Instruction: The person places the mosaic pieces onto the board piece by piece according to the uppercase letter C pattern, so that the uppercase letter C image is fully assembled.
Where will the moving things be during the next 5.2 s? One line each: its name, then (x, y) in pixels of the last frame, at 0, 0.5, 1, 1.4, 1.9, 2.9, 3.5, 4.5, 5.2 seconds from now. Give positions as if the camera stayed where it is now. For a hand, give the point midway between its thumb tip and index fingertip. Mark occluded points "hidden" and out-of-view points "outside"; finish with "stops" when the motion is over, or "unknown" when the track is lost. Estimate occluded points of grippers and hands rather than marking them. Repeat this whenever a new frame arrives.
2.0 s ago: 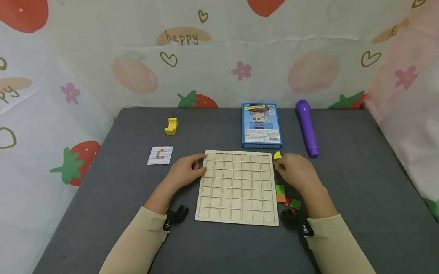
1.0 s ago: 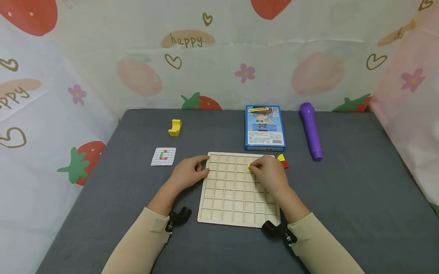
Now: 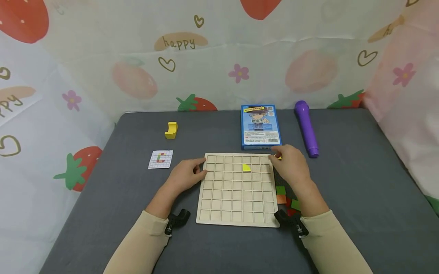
red square tile: (282, 161) (283, 159) (283, 156) (250, 159) (236, 170) stops
yellow quarter-circle tile: (279, 158) (279, 158) (279, 158) (279, 158) (279, 158) (277, 157) (265, 157) (227, 169) (229, 167)
right hand: (264, 153) (272, 157) (275, 157) (243, 160) (233, 171) (271, 154) (260, 157) (225, 168) (256, 165)

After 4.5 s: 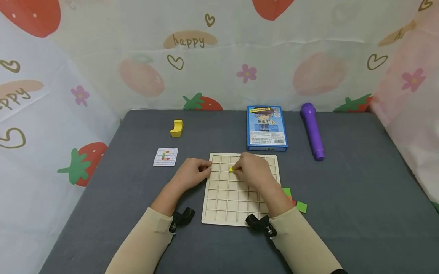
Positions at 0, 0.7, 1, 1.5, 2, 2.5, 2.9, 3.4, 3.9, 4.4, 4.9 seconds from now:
green square tile: (287, 192) (287, 192) (286, 191) (284, 180) (285, 172) (279, 163) (237, 178) (232, 177) stops
right hand: (230, 168) (262, 166) (279, 186) (277, 178) (279, 171) (272, 164) (235, 176) (231, 179) (232, 178) (252, 176) (292, 196)

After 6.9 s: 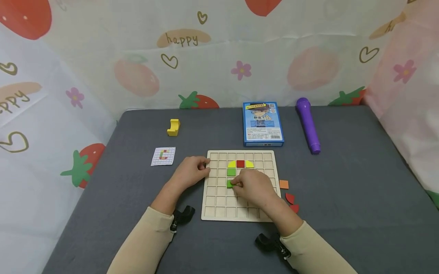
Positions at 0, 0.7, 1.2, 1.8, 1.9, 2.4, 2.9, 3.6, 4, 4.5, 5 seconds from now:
red quarter-circle tile: (290, 198) (290, 198) (289, 180) (287, 159) (282, 158) (251, 168) (232, 192) stops
right hand: (229, 182) (273, 185) (287, 184) (277, 159) (272, 156) (243, 170) (225, 192) (227, 191) (229, 187) (260, 170) (276, 177)

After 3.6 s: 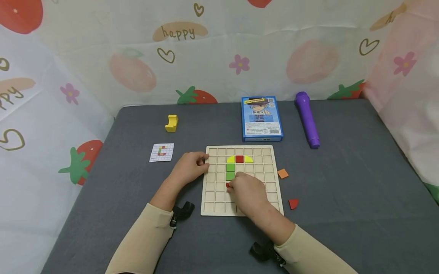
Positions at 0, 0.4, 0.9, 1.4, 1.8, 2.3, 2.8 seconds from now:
orange square tile: (283, 174) (283, 174) (281, 173) (279, 173) (282, 173) (272, 162) (238, 188)
right hand: (226, 187) (228, 182) (259, 166) (275, 173) (278, 172) (266, 165) (237, 187)

